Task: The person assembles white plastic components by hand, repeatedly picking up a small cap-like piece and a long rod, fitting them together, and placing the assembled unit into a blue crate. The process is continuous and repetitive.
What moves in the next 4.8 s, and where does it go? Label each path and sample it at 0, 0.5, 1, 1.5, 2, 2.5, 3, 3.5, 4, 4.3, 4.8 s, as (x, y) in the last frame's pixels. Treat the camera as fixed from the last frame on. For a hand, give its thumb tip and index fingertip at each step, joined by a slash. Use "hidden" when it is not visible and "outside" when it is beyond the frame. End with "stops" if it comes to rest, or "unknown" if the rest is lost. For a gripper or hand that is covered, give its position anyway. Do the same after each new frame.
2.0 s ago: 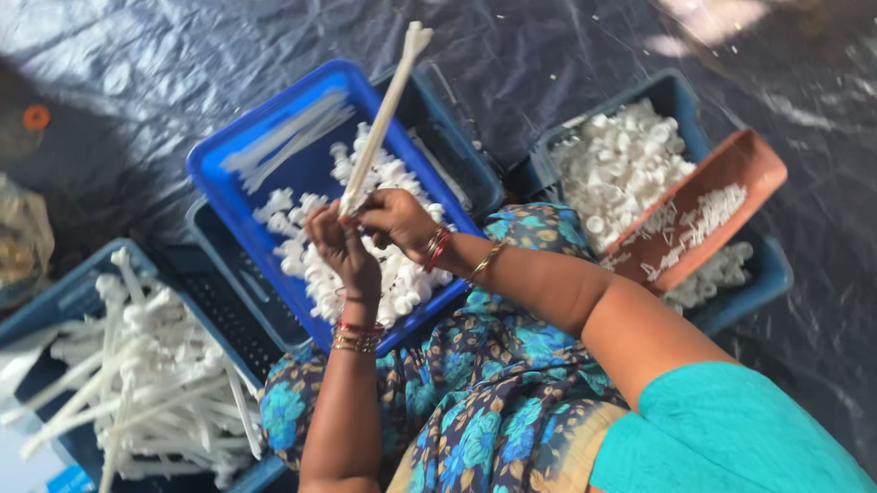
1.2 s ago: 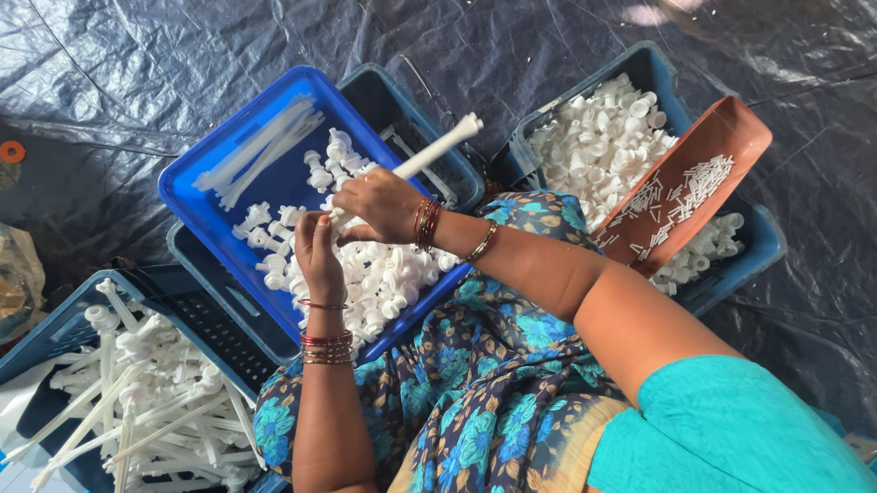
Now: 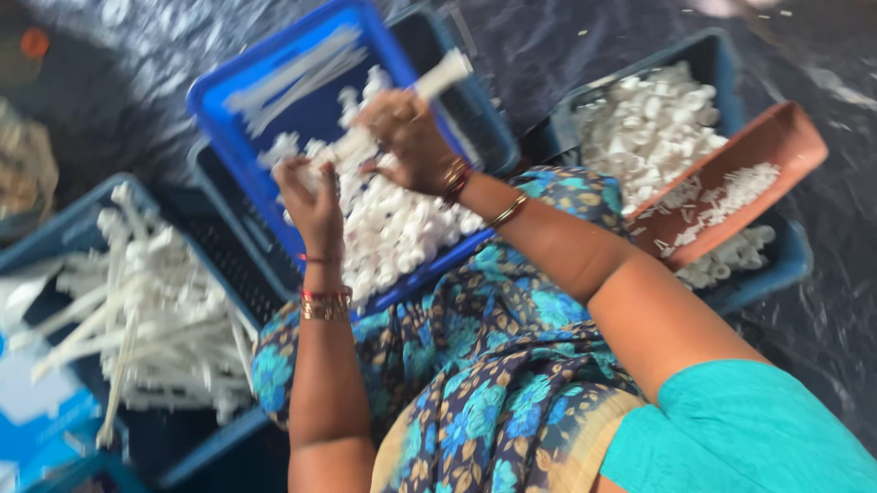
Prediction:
long white plastic rod with cap fitting: (381, 120) (96, 295) stops
long white plastic rod: hidden hidden hidden hidden (333, 90) (419, 94) (429, 97) (395, 124) (430, 129) (428, 127) (434, 116)
small white plastic cap fitting: hidden hidden (285, 170) (344, 167) (316, 164) (343, 142) (354, 156) (348, 141) (367, 142) (372, 140) (376, 142)
left hand: (327, 163)/(307, 162) (207, 214)/(154, 236) (292, 171)/(276, 173) (316, 164)/(322, 160) (324, 152)/(307, 154) (358, 142)/(342, 126) (371, 147)/(357, 143) (362, 141)/(350, 132) (383, 146)/(364, 129) stops
right hand: (360, 173)/(360, 124) (401, 141)/(402, 125) (411, 146)/(397, 140) (319, 131)/(311, 122) (327, 102)/(311, 84) (442, 55)/(411, 82) (412, 91)/(412, 82) (391, 137)/(389, 119) (383, 143)/(376, 124) (377, 146)/(370, 128) (388, 143)/(373, 130)

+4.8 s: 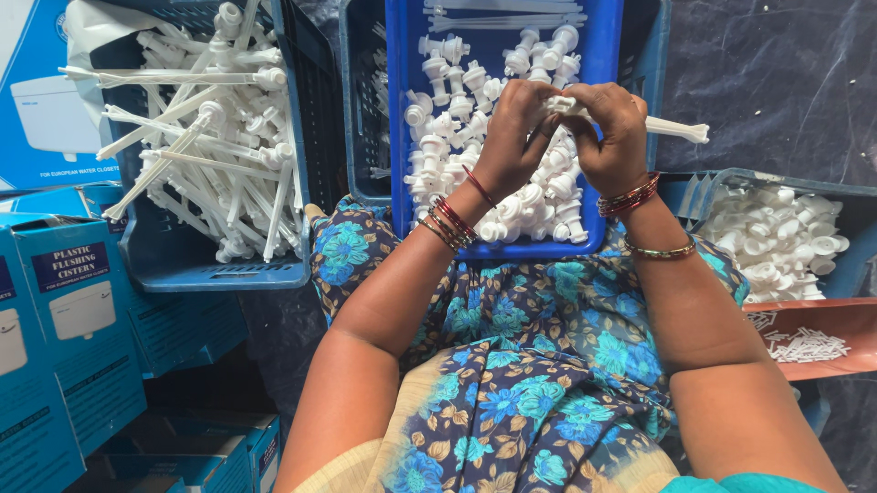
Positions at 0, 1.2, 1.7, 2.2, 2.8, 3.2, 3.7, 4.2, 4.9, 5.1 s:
long white plastic rod: (630, 120) (646, 117) (642, 115) (626, 114) (543, 90) (491, 75) (500, 72) (572, 61) (624, 29) (632, 33)
small white plastic cap fitting: (551, 107) (548, 117) (539, 123) (522, 116) (451, 101) (455, 114) (457, 107) (494, 102) (504, 95) (508, 98)
tiny white plastic pin: hidden hidden hidden hidden hidden hidden hidden (790, 220) (508, 102) (512, 104)
left hand: (557, 117)/(552, 91) (553, 130)/(551, 100) (543, 137)/(540, 112) (516, 107)/(518, 113) (431, 83)/(443, 82) (439, 86)/(453, 80) (442, 84)/(455, 81) (481, 88)/(493, 89) (496, 85)/(507, 95) (499, 87)/(510, 98)
right hand: (564, 116)/(565, 95) (562, 125)/(562, 107) (556, 132)/(550, 113) (535, 128)/(537, 87) (702, 310)/(724, 293) (655, 320)/(677, 318) (675, 306)/(673, 302) (780, 215)/(788, 206) (513, 109)/(519, 104) (517, 113)/(522, 111)

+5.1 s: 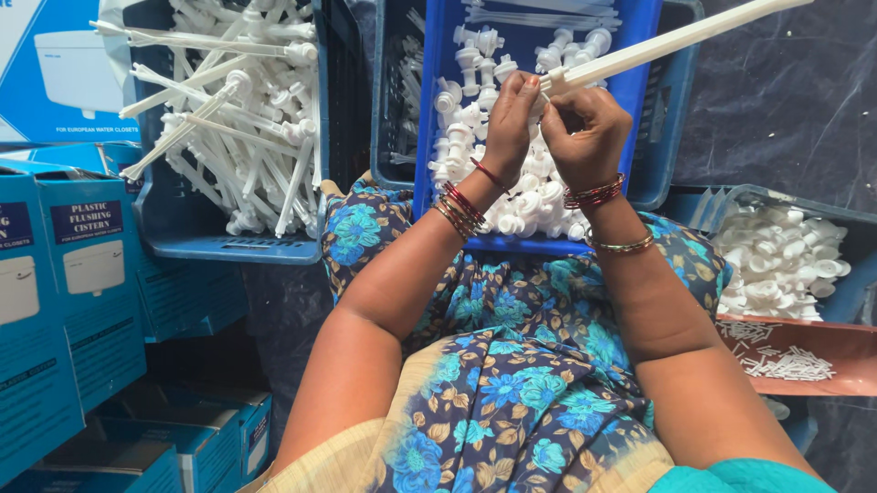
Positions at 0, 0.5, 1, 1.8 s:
long white plastic rod: (671, 40) (664, 55) (662, 60) (636, 167)
small white plastic cap fitting: (539, 95) (545, 97) (548, 97) (560, 114)
left hand: (531, 82)/(541, 94) (546, 95)/(546, 97) (549, 92)/(549, 90) (572, 119)/(554, 106)
right hand: (549, 109)/(555, 106) (558, 110)/(561, 114) (554, 105)/(556, 109) (548, 132)/(571, 122)

